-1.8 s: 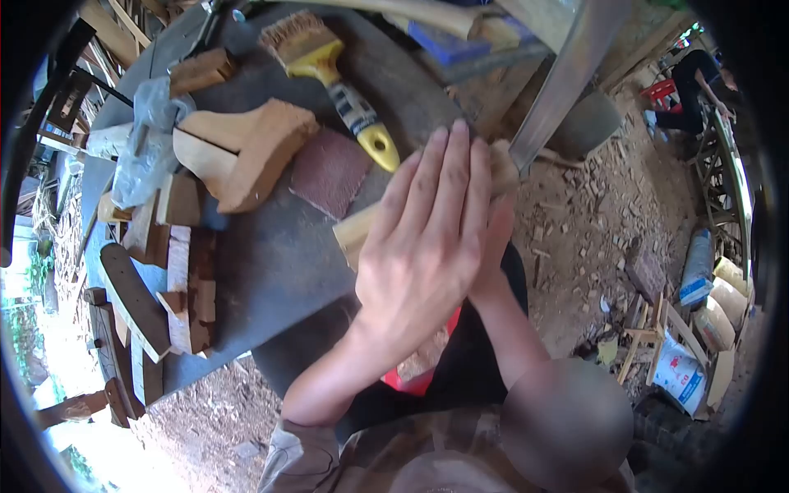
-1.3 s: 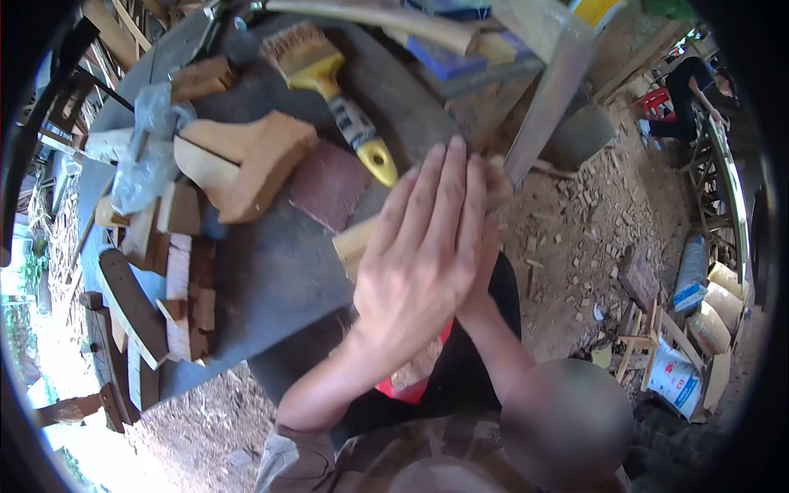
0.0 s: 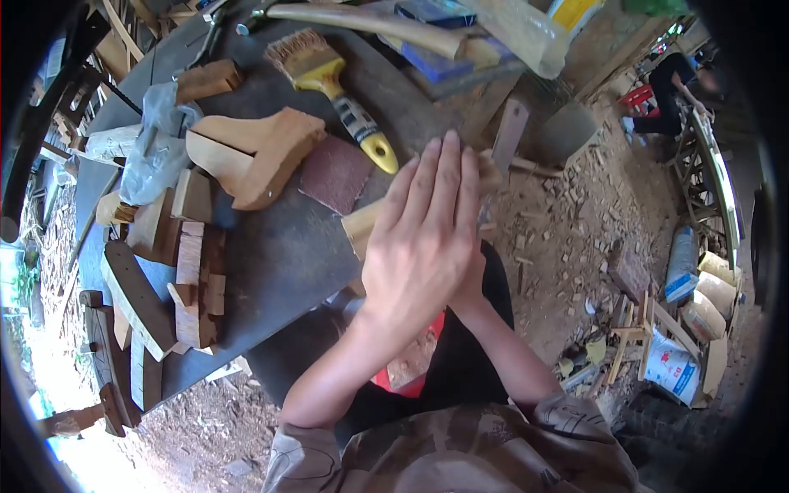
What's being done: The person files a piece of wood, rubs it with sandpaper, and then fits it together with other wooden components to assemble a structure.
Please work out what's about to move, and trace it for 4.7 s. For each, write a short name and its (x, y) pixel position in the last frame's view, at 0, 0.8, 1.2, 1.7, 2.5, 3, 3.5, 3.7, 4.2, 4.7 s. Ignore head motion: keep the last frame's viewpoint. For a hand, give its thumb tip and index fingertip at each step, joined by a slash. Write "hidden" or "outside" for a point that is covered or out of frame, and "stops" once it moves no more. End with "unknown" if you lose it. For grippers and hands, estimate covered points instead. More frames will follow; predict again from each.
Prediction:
long flat metal file: (497, 166) (509, 139) (510, 136) (505, 160) (505, 149) (496, 139) (497, 145) (496, 120) stops
right hand: (446, 216)/(458, 185) (446, 219)/(458, 185) (447, 208)/(462, 175) (437, 190)/(457, 159) (491, 263)/(489, 256) (481, 243)/(488, 231) (471, 240)/(474, 232) (474, 212)/(478, 198) (470, 209)/(474, 196) (466, 204)/(467, 192)

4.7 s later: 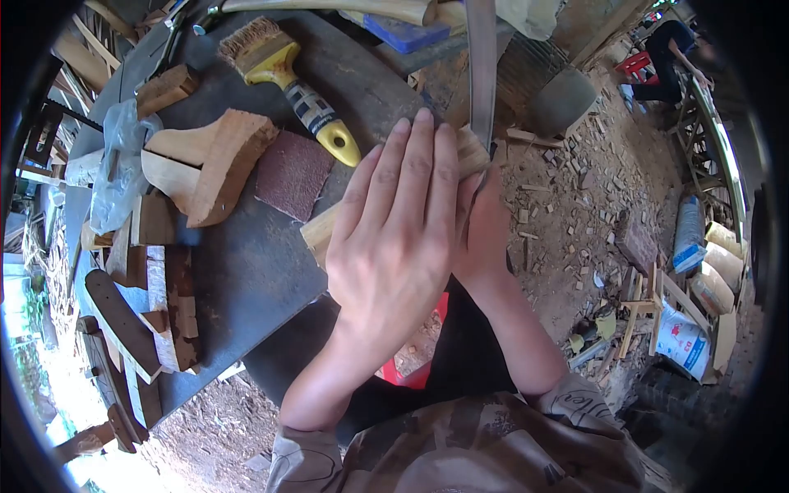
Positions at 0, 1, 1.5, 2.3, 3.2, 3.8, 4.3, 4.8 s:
pale rectangular wood block: (396, 196) (415, 189) (416, 190) (416, 193) (424, 190) (419, 193) stops
long flat metal file: (482, 86) (447, 177) (428, 168) (408, 116) (382, 122) (371, 63) (391, 94) (361, 58)
right hand: (453, 187)/(454, 173) (476, 277)/(463, 303) (471, 266)/(471, 268) (425, 202)/(425, 195) (425, 205)/(423, 199) (428, 185)/(426, 169) (419, 191)/(413, 190) (418, 194)/(413, 179)

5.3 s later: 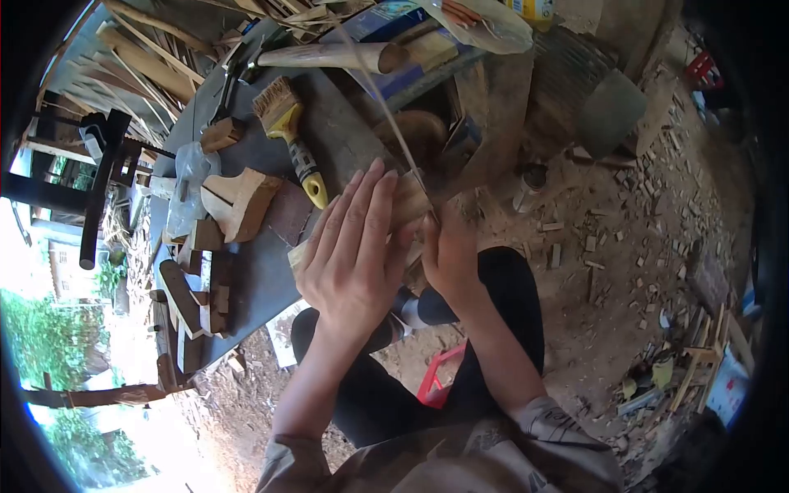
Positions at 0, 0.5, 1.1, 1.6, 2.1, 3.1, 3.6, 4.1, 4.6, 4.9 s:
pale rectangular wood block: (361, 228) (356, 230) (355, 229) (354, 230) (354, 234) (352, 233) (356, 229) (349, 237) (278, 261) (211, 302)
long flat metal file: (388, 117) (430, 127) (463, 157) (462, 90) (461, 123) (459, 153) (473, 130) (476, 131) (382, 173) (357, 147)
left hand: (403, 214)/(385, 174) (404, 220)/(382, 176) (404, 217)/(379, 174) (404, 217)/(379, 174) (402, 218)/(379, 176) (408, 218)/(378, 176) (408, 214)/(381, 175) (369, 239)/(344, 202) (268, 272)/(282, 273) (186, 312)/(258, 295)
right hand: (422, 220)/(426, 208) (427, 221)/(425, 204) (433, 226)/(432, 209) (425, 226)/(426, 210) (432, 221)/(432, 212) (445, 241)/(444, 233) (459, 230)/(455, 229) (476, 267)/(464, 271) (427, 298)/(424, 295) (418, 299)/(428, 277)

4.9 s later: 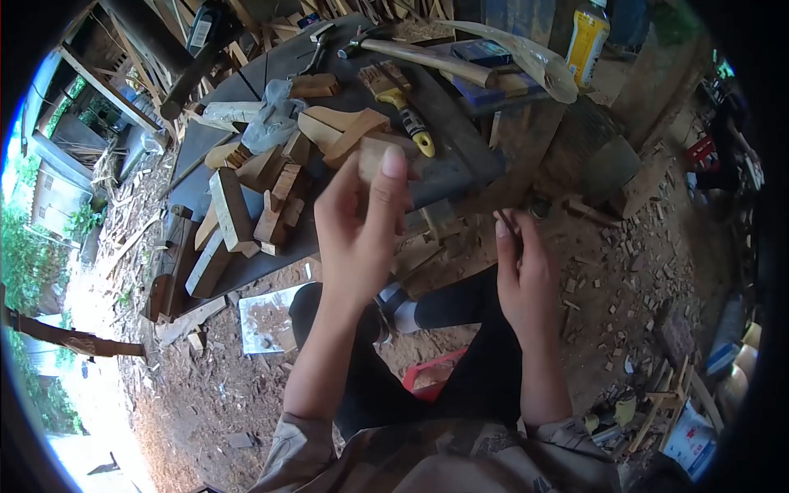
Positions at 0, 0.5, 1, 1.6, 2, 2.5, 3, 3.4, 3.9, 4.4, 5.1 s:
pale rectangular wood block: (382, 161) (319, 180) (294, 175) (312, 175) (328, 173) (362, 198) (388, 201) (428, 168) (446, 175) stops
long flat metal file: (429, 140) (408, 99) stops
maroon sandpaper square: hidden hidden hidden (401, 139) (413, 137) (436, 152) (479, 171) (558, 186) (544, 164) (509, 152) (523, 191)
left hand: (381, 148)/(410, 178) (307, 167)/(358, 218) (282, 168)/(330, 207) (309, 167)/(345, 210) (315, 163)/(364, 219) (361, 200)/(383, 246) (357, 172)/(409, 222) (486, 173)/(460, 131) (491, 198)/(475, 141) (491, 200)/(478, 137) (498, 206)/(471, 138)
right hand: (501, 226)/(504, 217) (434, 132)/(447, 110) (378, 169)/(386, 126) (370, 171)/(392, 128) (393, 155)/(405, 119) (417, 161)/(423, 144) (461, 180)/(462, 163) (548, 195)/(543, 171) (543, 176)/(536, 151) (523, 173)/(514, 151) (530, 196)/(523, 183)

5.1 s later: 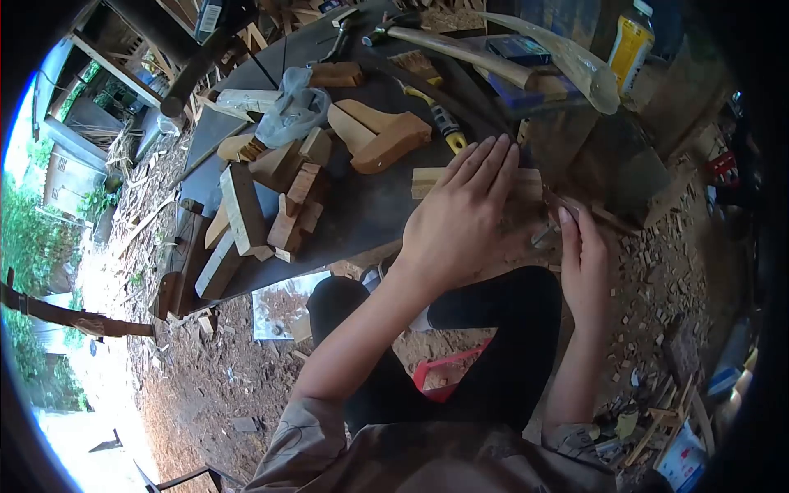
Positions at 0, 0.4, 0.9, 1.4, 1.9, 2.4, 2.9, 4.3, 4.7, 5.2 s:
pale rectangular wood block: (477, 185) (477, 185) (478, 185) (483, 186) (485, 184) (488, 183) (489, 184) (491, 184) (515, 172) (532, 169)
maroon sandpaper square: (558, 207) (572, 193) (571, 194) (550, 195) (559, 200) (564, 189) (553, 199) (505, 233) (548, 229) (543, 185)
left hand: (534, 225)/(511, 148) (509, 213)/(515, 161) (493, 205)/(521, 165) (493, 205)/(528, 164) (497, 197)/(527, 154) (500, 203)/(534, 162) (497, 204)/(536, 162) (501, 200)/(534, 163) (521, 188)/(521, 174) (538, 176)/(534, 165)
right hand: (566, 215)/(559, 199) (580, 217)/(576, 190) (578, 215)/(577, 185) (562, 208)/(553, 180) (564, 211)/(559, 183) (573, 214)/(571, 180) (552, 222)/(554, 190) (506, 248)/(505, 221) (543, 249)/(550, 220) (546, 217)/(547, 186)

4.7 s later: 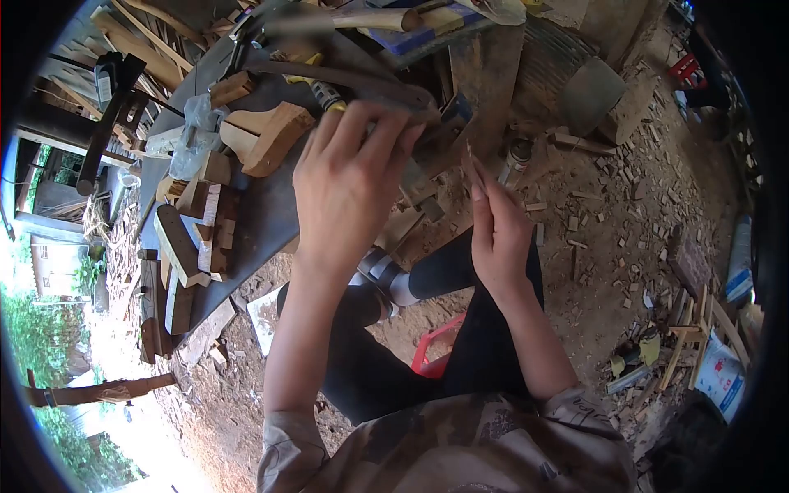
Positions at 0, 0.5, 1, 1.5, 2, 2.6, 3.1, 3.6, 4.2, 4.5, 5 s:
pale rectangular wood block: (394, 121) (416, 109) (411, 108) (410, 108) (411, 108) (411, 103) (410, 107) (380, 145) stops
maroon sandpaper square: (475, 170) (453, 123) (455, 107) (459, 70) (467, 100) (461, 99) (461, 135) (464, 115) (452, 112) (458, 79) (488, 86)
left hand: (409, 135)/(402, 120) (426, 115)/(416, 105) (418, 113)/(408, 93) (417, 111)/(409, 91) (414, 107)/(408, 87) (414, 109)/(402, 95) (409, 113)/(403, 96) (444, 160)/(428, 121) (441, 161)/(431, 124) (444, 155)/(433, 119) (444, 153)/(432, 122)
right hand: (476, 194)/(474, 160) (469, 158)/(457, 123) (470, 141)/(452, 102) (475, 115)/(456, 70) (470, 134)/(462, 98) (466, 129)/(457, 106) (474, 150)/(470, 123) (489, 126)/(465, 108) (465, 113)/(458, 105) (482, 89)/(470, 75) (483, 81)/(479, 88)

